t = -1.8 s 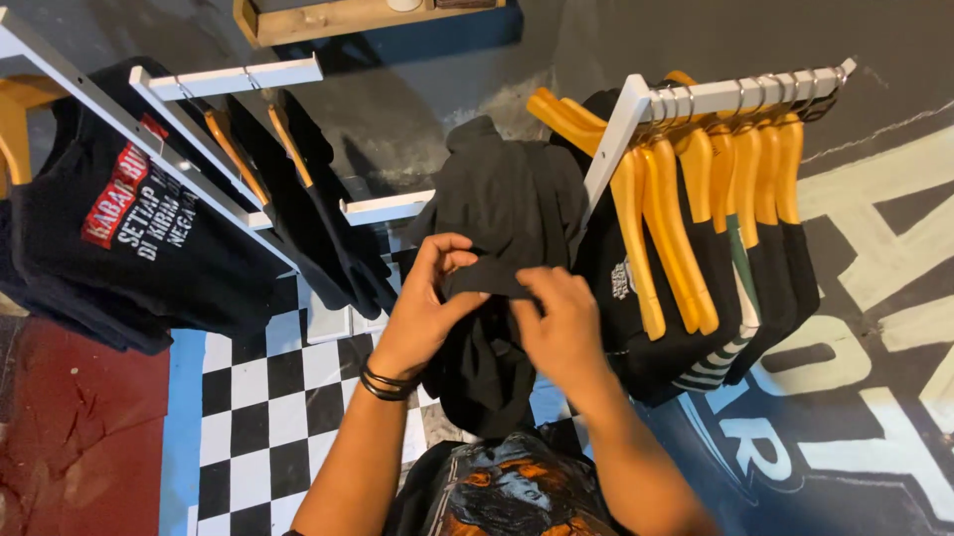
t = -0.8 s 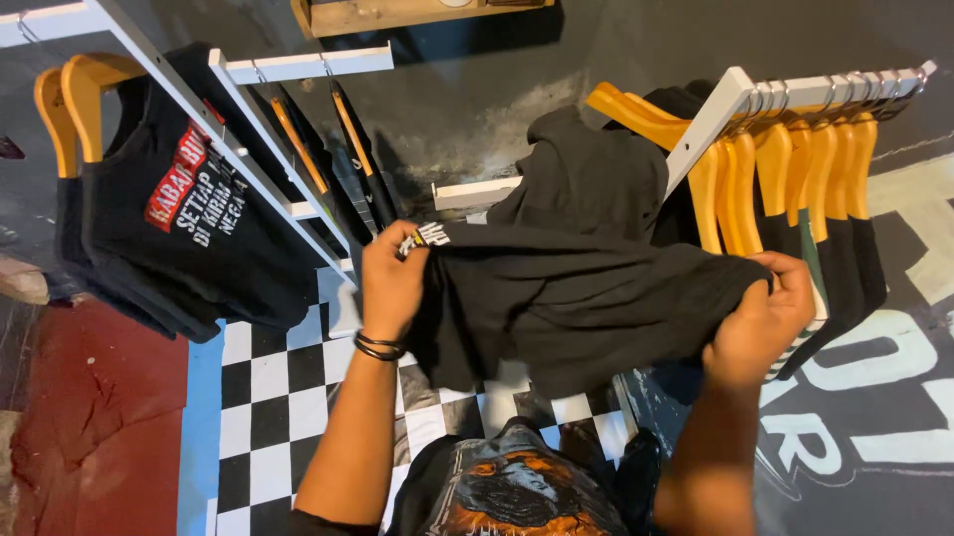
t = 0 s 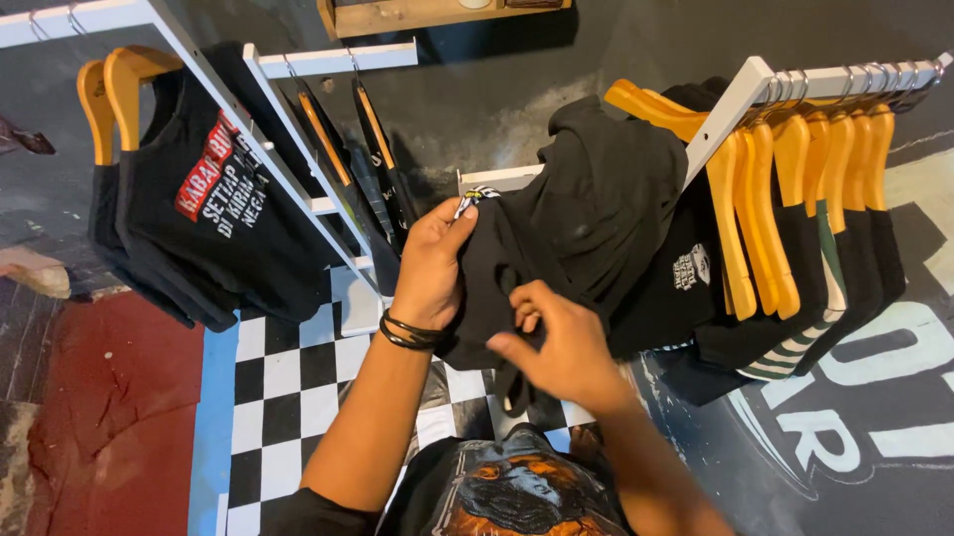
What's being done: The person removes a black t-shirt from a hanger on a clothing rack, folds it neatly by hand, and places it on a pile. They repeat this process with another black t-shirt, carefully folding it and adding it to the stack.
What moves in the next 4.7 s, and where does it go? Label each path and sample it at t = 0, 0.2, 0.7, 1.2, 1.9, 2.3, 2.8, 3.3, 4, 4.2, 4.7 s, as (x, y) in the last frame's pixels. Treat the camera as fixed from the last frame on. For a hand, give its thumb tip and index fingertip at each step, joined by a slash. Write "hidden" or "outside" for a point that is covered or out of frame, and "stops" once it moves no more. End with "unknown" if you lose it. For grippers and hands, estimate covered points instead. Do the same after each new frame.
black t-shirt with yellow FAMILY lettering and skull print: (492, 290) (497, 288) (542, 314) (565, 305) (533, 350) (604, 394) (698, 185) (608, 198) (611, 189) (611, 189) hidden
left hand: (475, 209)/(488, 204) (479, 217)/(492, 203) (480, 270)/(486, 274) (509, 281)/(517, 277) (530, 314)/(528, 319) (585, 356)/(583, 363) (643, 158)/(620, 63) (610, 171)/(593, 122) (503, 331)/(488, 306) (420, 398)/(414, 379) (250, 330)/(243, 316)
right hand: (493, 340)/(513, 309) (501, 323)/(497, 304) (601, 282)/(601, 255) (592, 317)/(597, 249) (583, 292)/(573, 283) (619, 314)/(619, 320) (778, 185)/(911, 123) (624, 242)/(662, 181) (553, 282)/(545, 275) (478, 272)/(471, 267) (297, 285)/(290, 288)

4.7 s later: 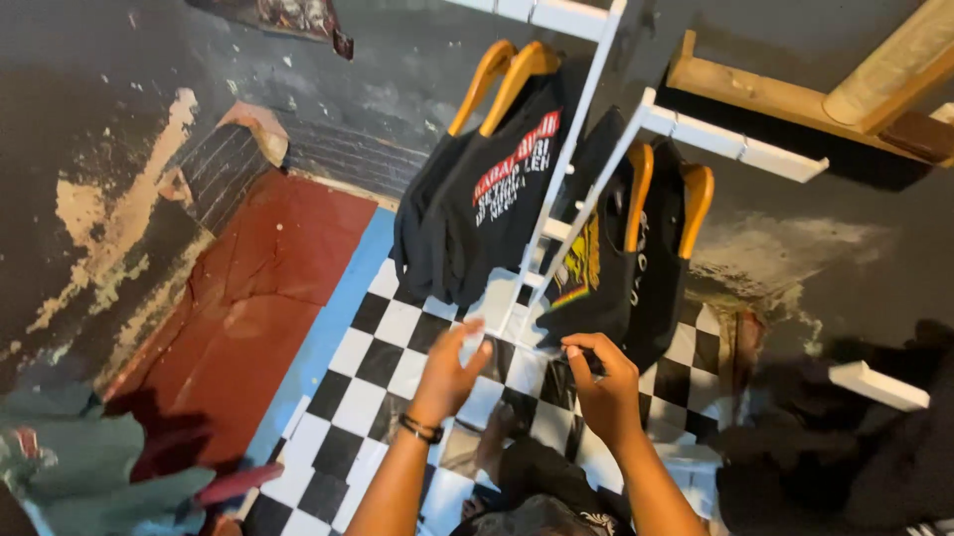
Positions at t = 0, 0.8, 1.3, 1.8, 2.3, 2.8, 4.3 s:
black t-shirt with red and white slogan on wooden hanger: (499, 201) (528, 181) (524, 192) (523, 200) (534, 206) (533, 192) (517, 205)
black t-shirt with pale graphic on wooden hanger: (425, 216) (467, 141) (465, 180) (449, 173) (450, 167) (459, 162) (451, 157)
left hand: (486, 346)/(481, 325) (450, 175)/(446, 147) (467, 203)/(461, 200) (449, 199)/(441, 194) (449, 194)/(439, 190) (480, 205)/(479, 195) (448, 169)/(445, 171)
right hand: (573, 347)/(564, 345) (530, 198)/(543, 185) (546, 194)/(553, 182) (561, 197)/(569, 194) (592, 188)/(600, 186) (528, 203)/(526, 191) (523, 214)/(522, 210)

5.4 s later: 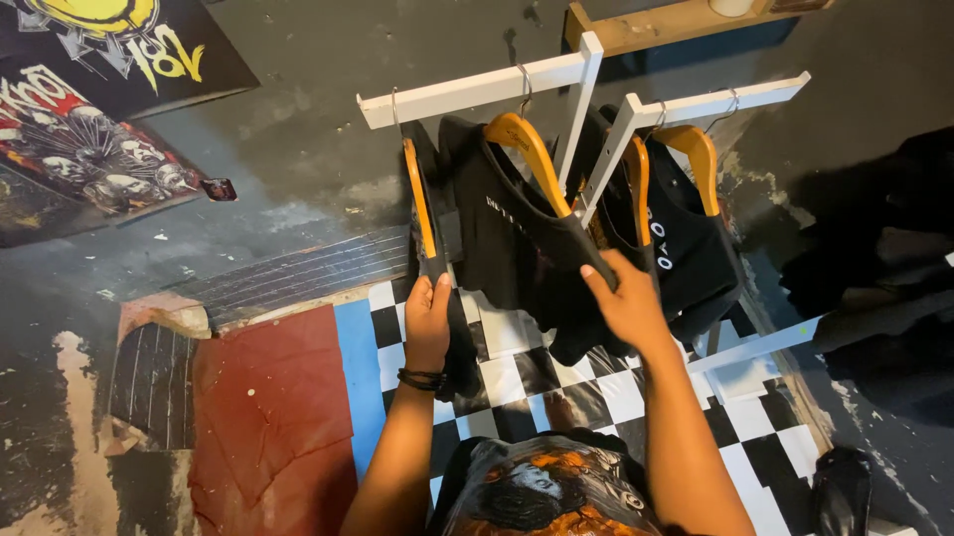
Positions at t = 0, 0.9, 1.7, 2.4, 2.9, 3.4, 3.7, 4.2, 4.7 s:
black t-shirt with red and white slogan on wooden hanger: (529, 246) (464, 246) stops
black t-shirt with pale graphic on wooden hanger: (432, 268) (437, 276) (414, 294) stops
black t-shirt with yellow and red graphic on wooden hanger: (623, 231) (623, 231) (657, 215) (671, 217) (667, 210) (684, 180) (710, 195) (723, 198) (705, 210)
black t-shirt with white letters on wooden hanger: (689, 246) (689, 246) (717, 209) (714, 220) (727, 215) (744, 198) (742, 200) (748, 207) (746, 233)
left hand: (447, 276)/(446, 301) (433, 288)/(413, 282) (673, 262)/(635, 241) (643, 270)/(633, 265) (649, 264)/(639, 262) (686, 246)/(670, 241) (717, 243)/(695, 244) (718, 240)/(688, 241) (741, 268)/(718, 257)
right hand: (586, 269)/(587, 265) (534, 330)/(533, 305) (705, 255)/(738, 227) (714, 248)/(713, 254) (744, 244)/(740, 244) (752, 241)/(750, 240) (753, 240)/(750, 240) (765, 235)/(760, 234) (765, 264)/(760, 259)

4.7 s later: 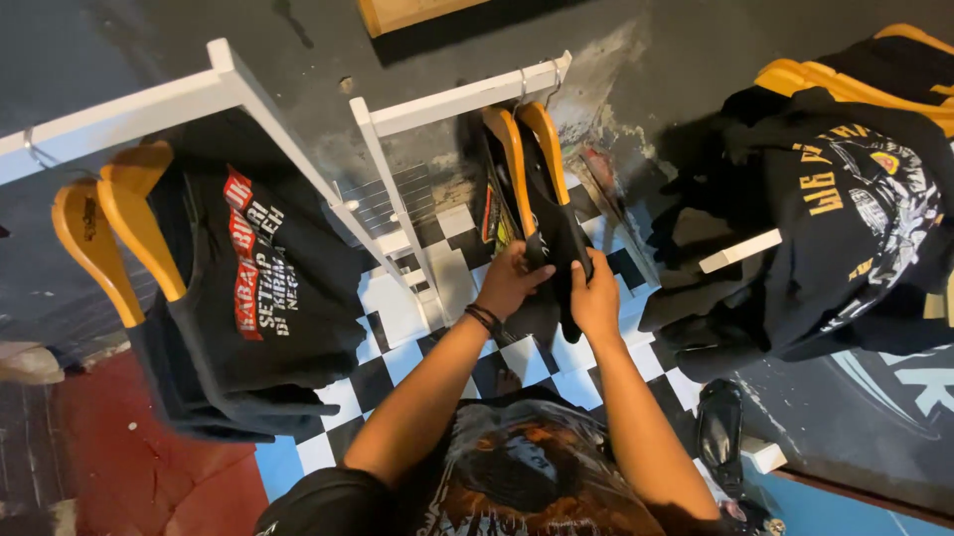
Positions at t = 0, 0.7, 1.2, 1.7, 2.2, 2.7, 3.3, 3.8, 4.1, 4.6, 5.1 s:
black t-shirt with yellow FAMILY lettering and skull print: (853, 216) (853, 216) (853, 216) (853, 216) (853, 216) (853, 216) (851, 238) (884, 242) (871, 249) (911, 253) outside
black t-shirt with yellow and red graphic on wooden hanger: (507, 216) (481, 219) (486, 221) (504, 233) (502, 238) (501, 214) (502, 236) stops
black t-shirt with white letters on wooden hanger: (559, 231) (554, 228) (560, 225) (528, 181) stops
left hand: (556, 270)/(540, 256) (544, 269)/(526, 260) (545, 267)/(529, 259) (544, 294)/(520, 263) (543, 268)/(528, 256) (534, 252)/(485, 236) (872, 228)/(875, 175) (911, 222)/(943, 164) (882, 224)/(894, 185) (881, 225)/(901, 156) (937, 245)/(939, 241)
right hand: (582, 261)/(580, 254) (579, 259)/(578, 252) (566, 273)/(586, 244) (567, 347)/(593, 317) (568, 386)/(587, 354) (679, 347)/(669, 346) outside (947, 361)/(928, 360) outside outside outside

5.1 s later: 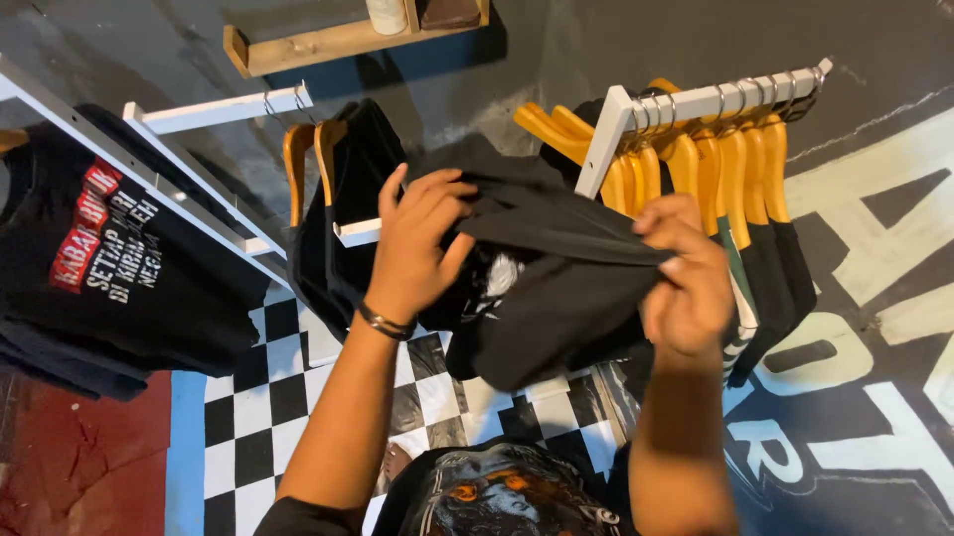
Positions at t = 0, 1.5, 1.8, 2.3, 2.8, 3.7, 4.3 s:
black t-shirt with yellow FAMILY lettering and skull print: (537, 275) (375, 476) (417, 480) (393, 505) (472, 360) (489, 222) (492, 227)
left hand: (477, 230)/(469, 224) (264, 423)/(264, 408) (335, 495)/(311, 442) (282, 420)/(280, 411) (346, 325)/(320, 290) (371, 191)/(376, 145) (370, 198)/(369, 145)
right hand: (668, 264)/(647, 270) (489, 429)/(483, 426) (549, 426)/(533, 428) (524, 454)/(504, 461) (619, 359)/(632, 340) (471, 233)/(490, 191) (406, 274)/(416, 219)

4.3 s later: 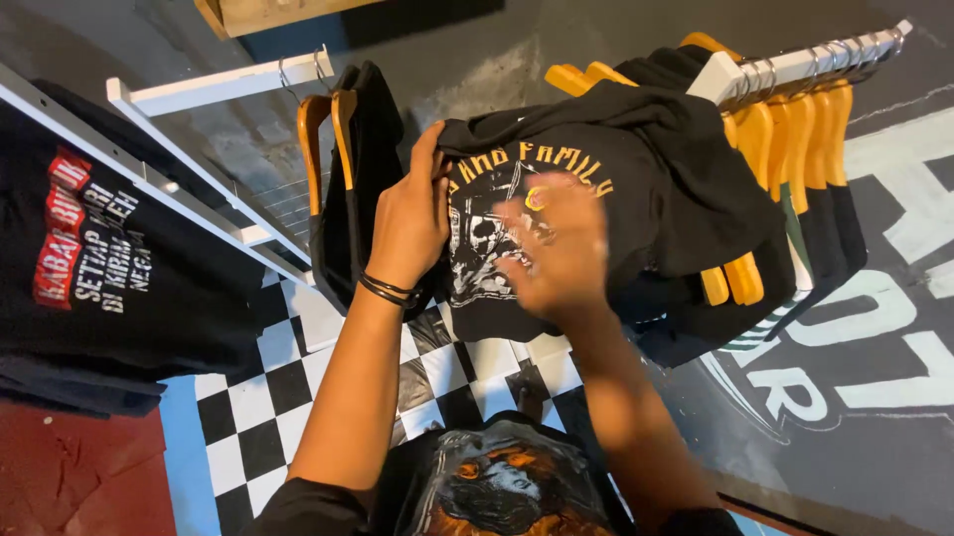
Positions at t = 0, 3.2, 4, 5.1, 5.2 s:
black t-shirt with yellow FAMILY lettering and skull print: (574, 208) (535, 216) (540, 207) stops
left hand: (440, 183)/(440, 123) (942, 347)/outside (560, 223)/(525, 143) (548, 227)/(522, 142) (547, 238)/(528, 147)
right hand: (503, 269)/(494, 205) (601, 219)/(608, 167) (576, 228)/(596, 141) (642, 187)/(657, 131) (560, 260)/(572, 205)

